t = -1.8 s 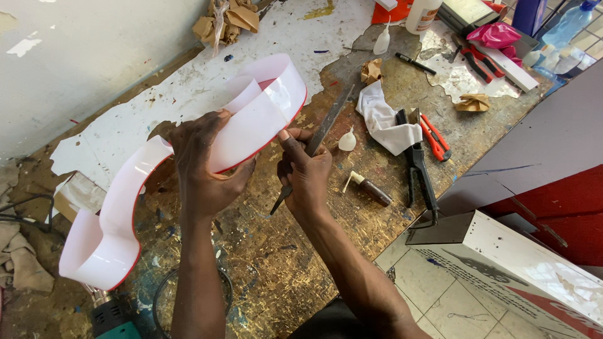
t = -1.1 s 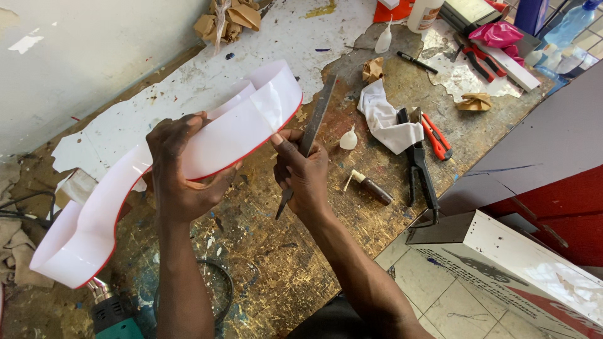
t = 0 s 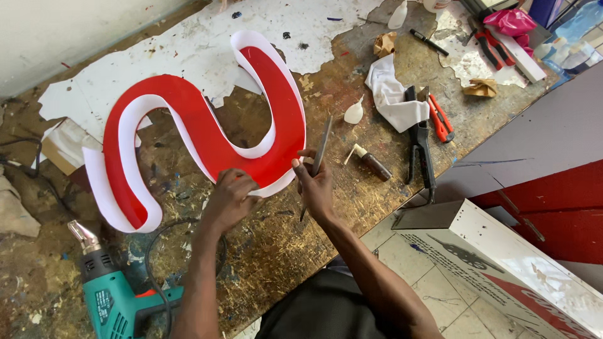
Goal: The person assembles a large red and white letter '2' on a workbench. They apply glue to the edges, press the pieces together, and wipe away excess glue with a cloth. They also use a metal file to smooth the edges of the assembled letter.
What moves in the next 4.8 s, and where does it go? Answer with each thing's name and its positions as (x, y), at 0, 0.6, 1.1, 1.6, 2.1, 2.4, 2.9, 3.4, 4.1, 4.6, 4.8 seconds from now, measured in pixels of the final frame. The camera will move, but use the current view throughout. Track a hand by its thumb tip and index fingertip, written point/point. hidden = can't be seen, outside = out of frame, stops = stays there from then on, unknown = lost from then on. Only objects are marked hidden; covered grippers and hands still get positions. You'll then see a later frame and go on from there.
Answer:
red and white acrylic letter: (198, 127) (200, 123) (198, 121) (198, 121) (198, 121) (198, 121) (198, 121) (199, 120) (211, 109) (183, 68) (187, 69)
flat metal file: (320, 153) (317, 149) (331, 133) (327, 138) stops
small white glue bottle: (354, 113) (354, 113) (354, 113) (354, 113) (354, 113) (354, 113) (354, 113) (354, 113) (322, 116) (317, 134) (314, 133)
left hand: (258, 201)/(258, 190) (279, 180)/(277, 177) (261, 166)/(272, 162) (251, 171)/(241, 143) (349, 221)/(360, 206) (335, 218)/(338, 191) (238, 180)/(229, 172) (203, 151)/(202, 159) (230, 127)/(217, 122) (203, 99)/(166, 75) (207, 114)/(171, 83)
right hand: (295, 161)/(299, 154) (307, 164)/(315, 149) (320, 149)/(339, 126) (308, 150)/(292, 153) (332, 167)/(307, 155) (335, 212)/(328, 177) (344, 171)/(337, 164) (356, 126)/(370, 106) (316, 115)/(316, 110) (313, 139)/(319, 129) (307, 138)/(313, 126)

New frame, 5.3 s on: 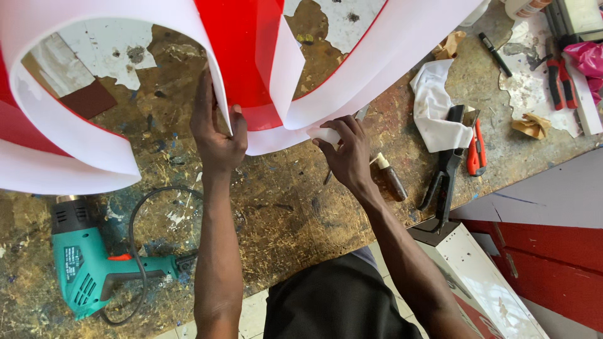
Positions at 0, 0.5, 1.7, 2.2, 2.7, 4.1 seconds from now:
red and white acrylic letter: (231, 38) (252, 38) (265, 56) (268, 60) (270, 51) (269, 52)
small white glue bottle: (326, 136) (323, 136) (323, 144) (329, 156) (330, 155) (347, 150)
left hand: (236, 107)/(206, 70) (252, 115)/(224, 74) (257, 128)/(235, 84) (259, 128)/(233, 86) (262, 119)/(237, 81) (258, 119)/(236, 83)
right hand: (313, 139)/(323, 127) (310, 140)/(320, 129) (313, 145)/(322, 136) (321, 157)/(331, 149) (322, 159)/(331, 150) (352, 162)/(367, 138)

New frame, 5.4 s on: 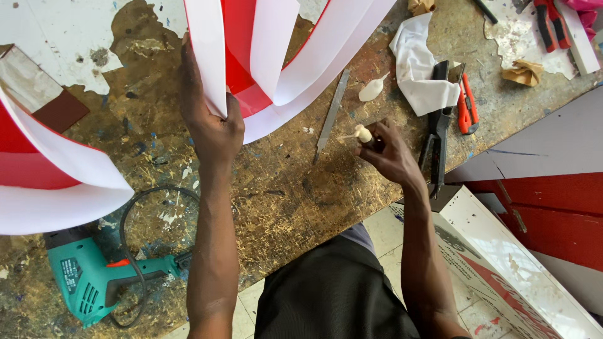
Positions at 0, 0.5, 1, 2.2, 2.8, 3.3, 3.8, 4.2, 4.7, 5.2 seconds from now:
red and white acrylic letter: (231, 38) (231, 32) (229, 38) (229, 38) (230, 29) (218, 24) (178, 17) (171, 14) (206, 8) (215, 17)
brown spray bottle with cream nozzle: (370, 140) (311, 125) (296, 122) (317, 126) (351, 128) (350, 130) (312, 156) (304, 157) (307, 157) (311, 157)
left hand: (224, 94)/(185, 50) (228, 102)/(188, 59) (222, 107)/(180, 65) (238, 104)/(184, 72) (230, 109)/(191, 77) (219, 108)/(191, 80) (185, 84)/(149, 52) (187, 75)/(149, 44) (204, 66)/(171, 34) (206, 64)/(174, 25)
right hand: (356, 153)/(363, 138) (310, 106)/(309, 130) (298, 106)/(297, 129) (322, 111)/(320, 133) (341, 122)/(349, 118) (338, 122)/(348, 120) (304, 149)/(305, 145) (294, 154)/(301, 150) (298, 152)/(302, 150) (304, 150)/(306, 150)

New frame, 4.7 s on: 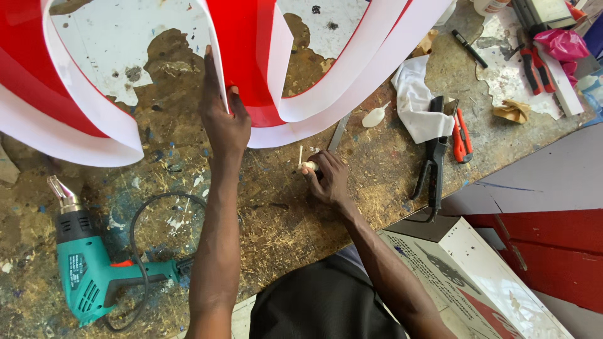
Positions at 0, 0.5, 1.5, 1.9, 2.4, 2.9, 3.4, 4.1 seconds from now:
red and white acrylic letter: (236, 38) (244, 46) (245, 46) (247, 53) (199, 34) (224, 54) (231, 71) (231, 71)
brown spray bottle with cream nozzle: (313, 169) (316, 170) (316, 168) (328, 160) (331, 149) (334, 147) (353, 147) (354, 148)
left hand: (231, 83)/(207, 55) (234, 81)/(211, 48) (231, 87)/(215, 54) (231, 98)/(213, 57) (212, 69)/(186, 38) (243, 71)/(220, 74) (227, 129)/(209, 107) (116, 248)/(78, 248)
right hand: (305, 167)/(308, 165) (309, 164)/(311, 166) (310, 165)/(312, 164) (319, 157)/(325, 146) (322, 149)/(329, 142) (324, 149)/(333, 142) (342, 150)/(358, 129) (293, 210)/(294, 186)

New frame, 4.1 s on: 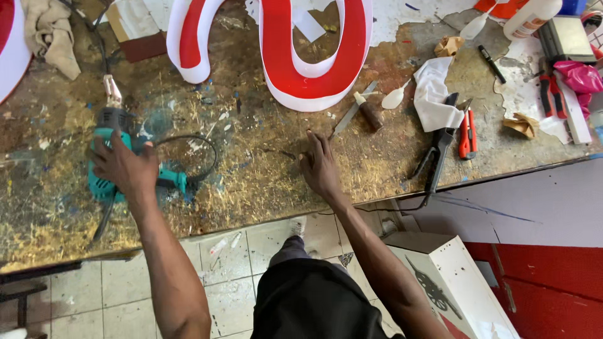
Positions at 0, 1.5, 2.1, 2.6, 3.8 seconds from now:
teal heat gun: (111, 162) (267, 141) (311, 150) (328, 164) (326, 179)
left hand: (145, 142)/(116, 130) (282, 176)/(284, 168) (278, 165)/(281, 173) (298, 152)/(294, 141) (326, 181)/(326, 163)
right hand: (302, 154)/(308, 131) (278, 168)/(269, 141) (314, 165)/(317, 154) (329, 186)/(331, 181) (321, 193)/(328, 185)

